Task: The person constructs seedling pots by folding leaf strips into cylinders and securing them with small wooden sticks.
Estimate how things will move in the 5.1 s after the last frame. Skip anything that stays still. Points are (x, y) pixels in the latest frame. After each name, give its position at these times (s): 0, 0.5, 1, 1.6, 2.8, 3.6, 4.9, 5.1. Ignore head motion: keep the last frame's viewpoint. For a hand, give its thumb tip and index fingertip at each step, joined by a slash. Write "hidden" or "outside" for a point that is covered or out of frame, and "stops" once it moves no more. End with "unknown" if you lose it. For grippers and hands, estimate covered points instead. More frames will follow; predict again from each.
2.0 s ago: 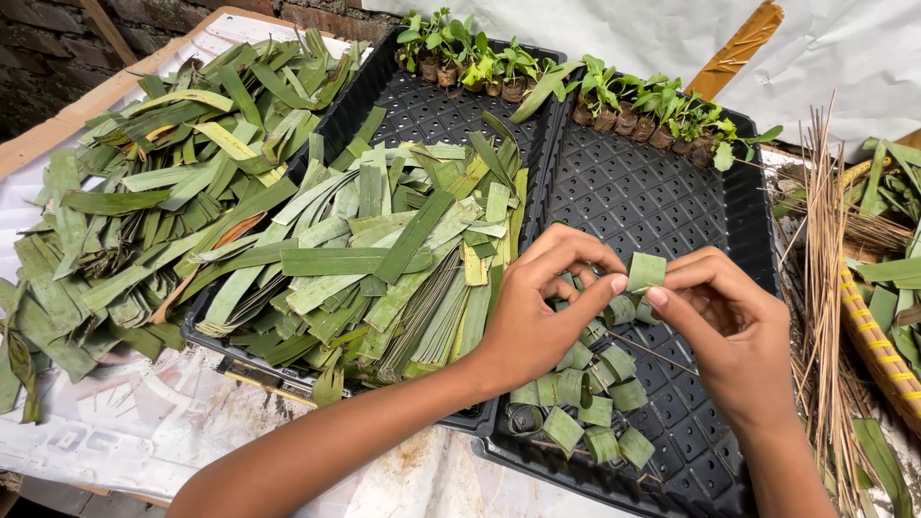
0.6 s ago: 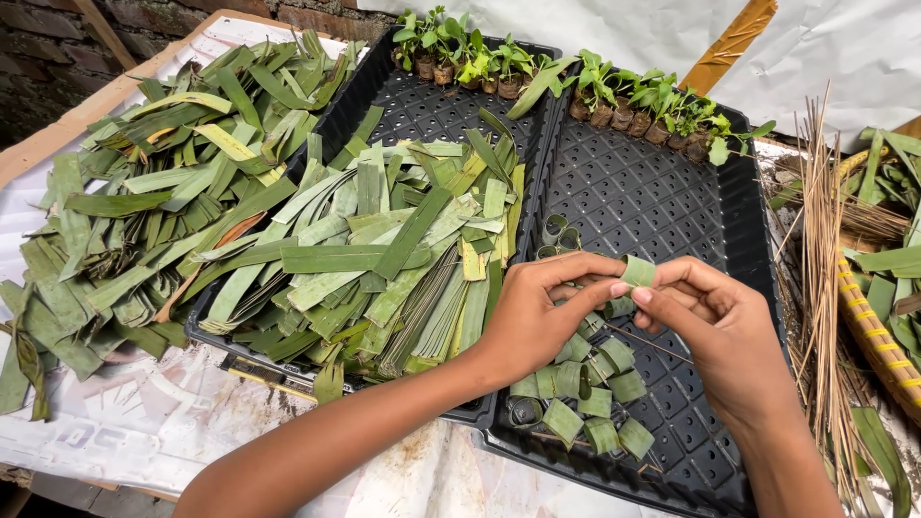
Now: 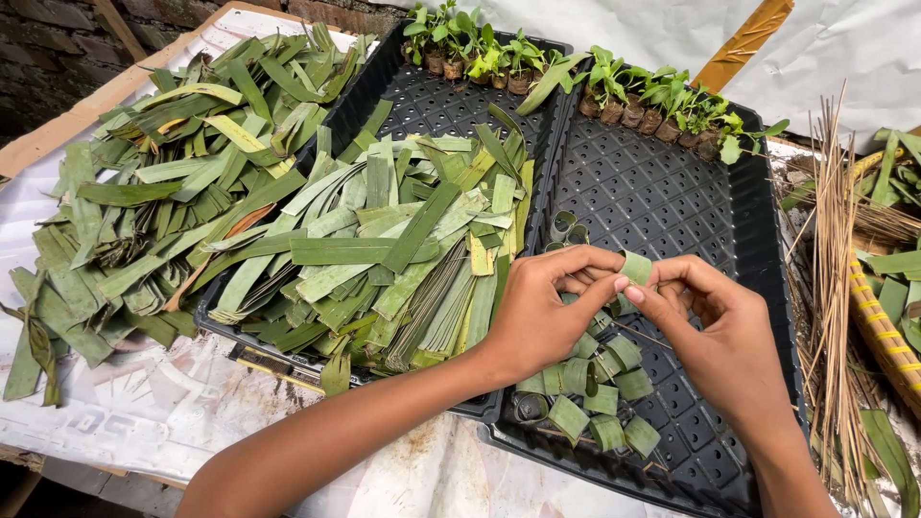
rolled green leaf strip: (635, 268) (658, 277) (639, 280) (639, 280) (628, 286) (604, 260) (624, 269) (621, 274)
thin wooden stick: (656, 342) (656, 342) (656, 342) (656, 342) (637, 330) (651, 293) (695, 338) (694, 342)
left hand: (624, 279)/(630, 268) (643, 295)/(653, 278) (631, 287)/(629, 283) (629, 279)/(636, 285) (618, 279)/(618, 286) (595, 263)/(597, 270) (617, 279)/(616, 274) (615, 277)/(613, 275)
right hand: (634, 290)/(636, 293) (669, 290)/(660, 291) (645, 289)/(637, 294) (649, 282)/(644, 299) (660, 330)/(670, 342) (669, 308)/(670, 314) (641, 296)/(629, 299) (643, 290)/(634, 291)

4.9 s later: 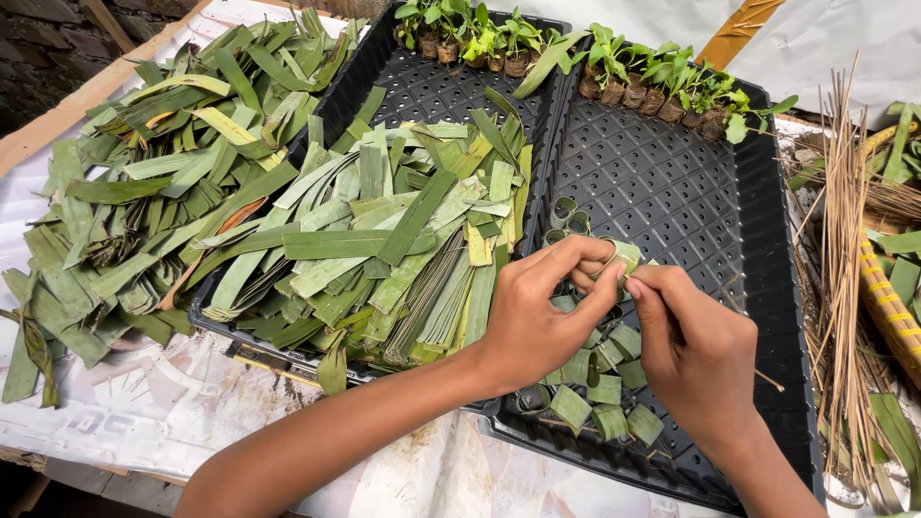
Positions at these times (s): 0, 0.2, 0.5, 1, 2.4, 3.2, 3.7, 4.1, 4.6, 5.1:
rolled green leaf strip: (623, 259) (620, 263) (614, 256) (621, 256) (625, 280) (629, 265) (628, 278) (628, 254) (618, 276) (621, 288)
thin wooden stick: (698, 328) (696, 333) (702, 330) (695, 339) (696, 356) (706, 347) (704, 354) (702, 330) (696, 327) (714, 350)
left hand: (616, 269)/(615, 264) (614, 267)/(612, 265) (610, 260)/(609, 268) (620, 276)/(615, 262) (619, 301)/(634, 287) (616, 289)/(629, 276) (613, 305)/(629, 288) (615, 269)/(620, 267) (612, 264)/(614, 278) (617, 281)/(618, 286)
right hand: (641, 285)/(629, 289) (644, 280)/(635, 281) (636, 284)/(627, 277) (640, 282)/(631, 290) (648, 302)/(637, 313) (639, 289)/(634, 314) (636, 300)/(632, 329) (640, 283)/(629, 294) (644, 287)/(640, 309) (653, 303)/(642, 325)

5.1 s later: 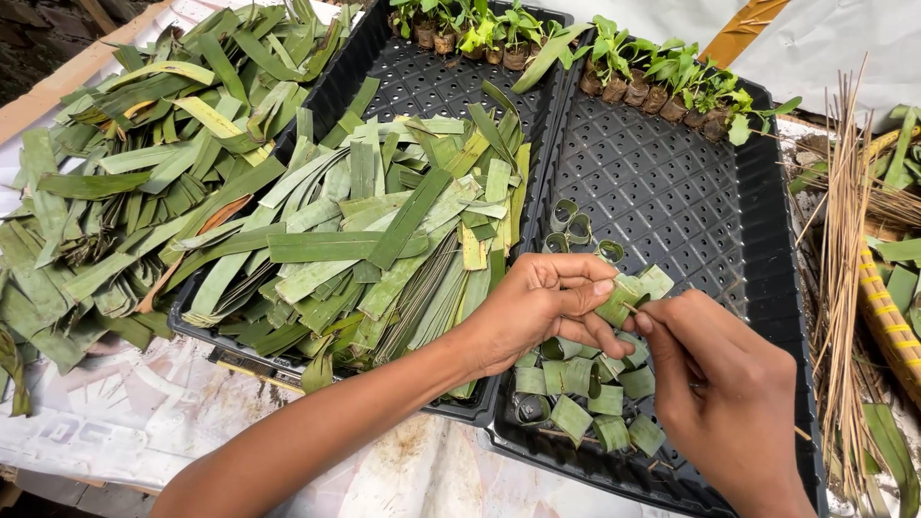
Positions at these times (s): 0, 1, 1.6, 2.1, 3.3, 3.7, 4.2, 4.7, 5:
rolled green leaf strip: (619, 299) (617, 285) (626, 286) (619, 279) (607, 261) (625, 277) (626, 294) stops
thin wooden stick: (715, 371) (711, 354) (714, 353) (707, 353) (714, 335) (704, 316) hidden hidden hidden
left hand: (615, 292)/(615, 297) (605, 279)/(619, 276) (606, 287)/(628, 278) (617, 279)/(616, 289) (609, 262)/(609, 267) (626, 302)/(627, 301) (592, 314)/(608, 298) (441, 307)/(448, 303) (370, 335)/(394, 320)
right hand: (653, 318)/(640, 340) (647, 296)/(634, 320) (648, 295)/(642, 317) (636, 297)/(625, 312) (669, 289)/(662, 300) (675, 283)/(675, 314) (650, 329)/(661, 322) (571, 330)/(574, 326) (458, 314)/(453, 305)

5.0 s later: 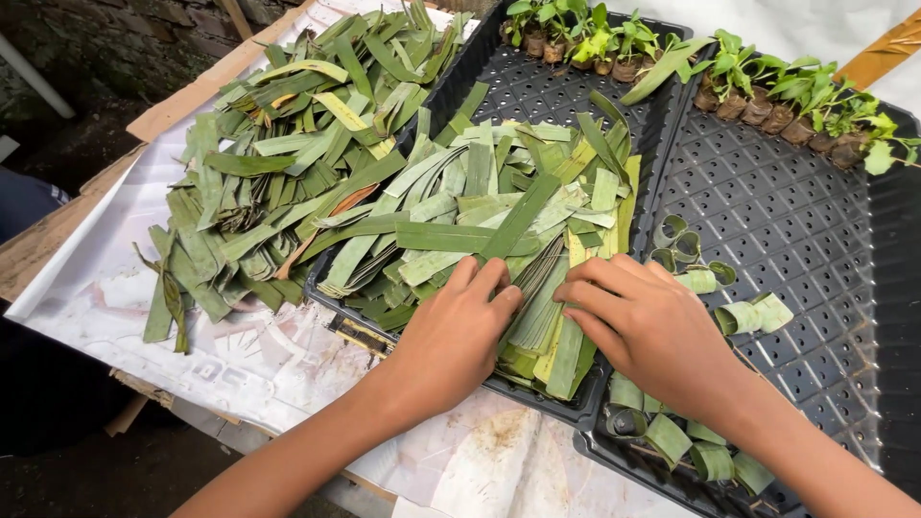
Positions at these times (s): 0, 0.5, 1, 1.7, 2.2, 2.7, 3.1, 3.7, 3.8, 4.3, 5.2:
green leaf strip: hidden hidden hidden (715, 328) (760, 340) (767, 342) (758, 323) (740, 315) (734, 311) (762, 328) (729, 316)
left hand: (477, 323)/(501, 312) (478, 326)/(502, 321) (493, 331)/(511, 320) (740, 312)/(744, 334) (756, 336)/(751, 351) (760, 332)/(765, 342) (740, 323)/(743, 333) (718, 304)/(749, 288) (718, 301)/(746, 284) (737, 321)/(776, 308) (724, 315)/(726, 306)
right hand: (572, 314)/(564, 305) (548, 309)/(548, 304) (555, 302)/(557, 309) (776, 345)/(788, 331) (862, 316)/(854, 310) (805, 341)/(790, 312) (796, 336)/(792, 297) (734, 363)/(740, 315) (730, 368)/(741, 314) (755, 358)/(762, 350) (762, 361)/(785, 373)

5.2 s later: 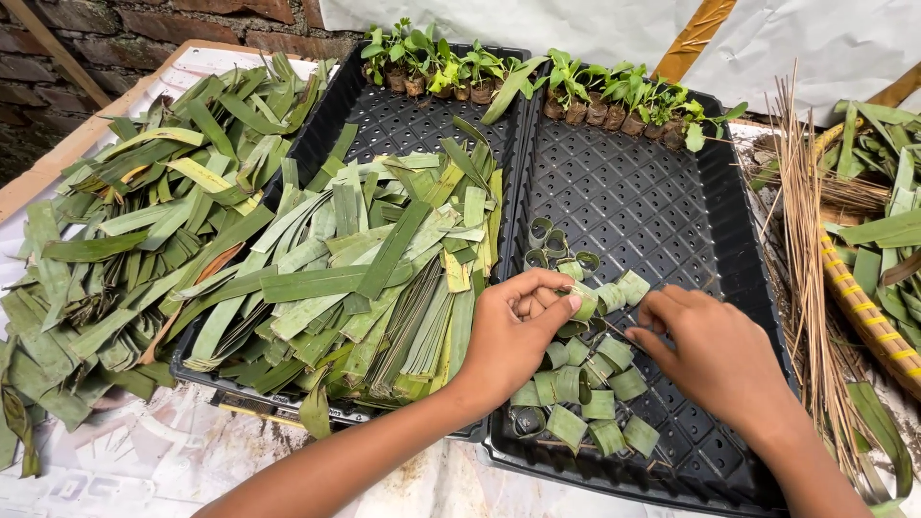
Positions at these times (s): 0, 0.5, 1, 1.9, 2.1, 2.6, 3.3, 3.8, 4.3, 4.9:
green leaf strip: (583, 301) (588, 282) (597, 298) (603, 299) (595, 293) (590, 317) (589, 316) (598, 308) (609, 320) (568, 291)
left hand: (579, 300)/(579, 292) (580, 291)/(581, 285) (587, 300)/(586, 298) (594, 322)/(594, 314) (582, 298)/(589, 289) (586, 302)/(593, 314) (584, 302)/(597, 309) (596, 318)/(594, 324) (598, 322)/(597, 332) (574, 296)/(570, 310)
right hand: (631, 332)/(652, 338) (656, 337)/(662, 341) (620, 324)/(610, 330) (616, 328)/(626, 354) (620, 317)/(613, 323) (618, 334)/(610, 341) (620, 325)/(613, 334) (617, 323)/(609, 336) (613, 334)/(644, 335) (649, 294)/(644, 299)

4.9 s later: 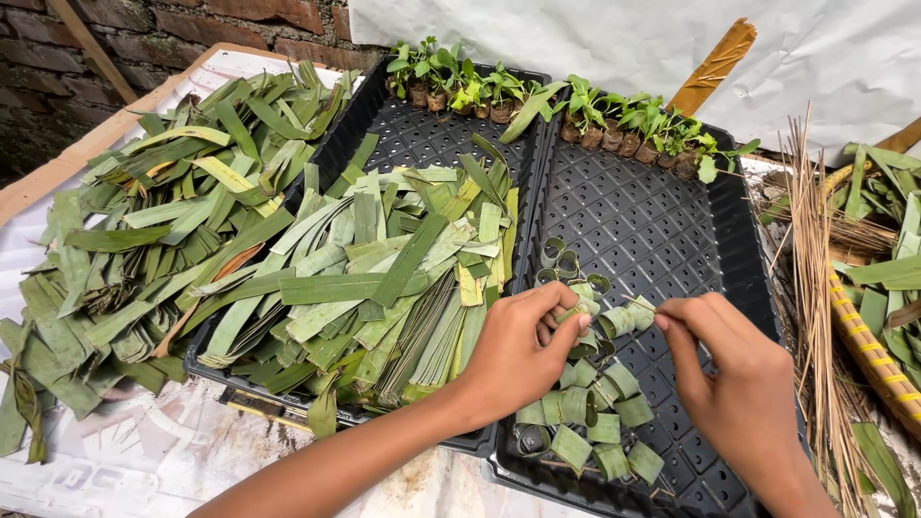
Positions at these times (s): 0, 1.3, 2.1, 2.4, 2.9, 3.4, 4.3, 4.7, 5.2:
green leaf strip: (580, 312) (615, 322) (583, 314) (583, 314) (583, 314) (583, 314) hidden hidden hidden
wide green leaf strip: hidden hidden hidden hidden hidden (471, 344) (612, 348) (612, 332) (609, 330)
left hand: (586, 317)/(582, 332) (587, 332)/(608, 306) (384, 366)/(393, 348) (374, 377)/(394, 355) (364, 379)/(394, 358) (458, 343)/(467, 354) (603, 306)/(610, 324) (614, 326)/(613, 315) (590, 312)/(614, 305)
right hand: (661, 321)/(655, 325) (631, 331)/(629, 336) (455, 346)/(449, 337) (420, 349)/(417, 344) (426, 347)/(434, 351) (479, 400)/(478, 391) (647, 343)/(632, 338) (647, 329)/(631, 309) (617, 350)/(607, 325)

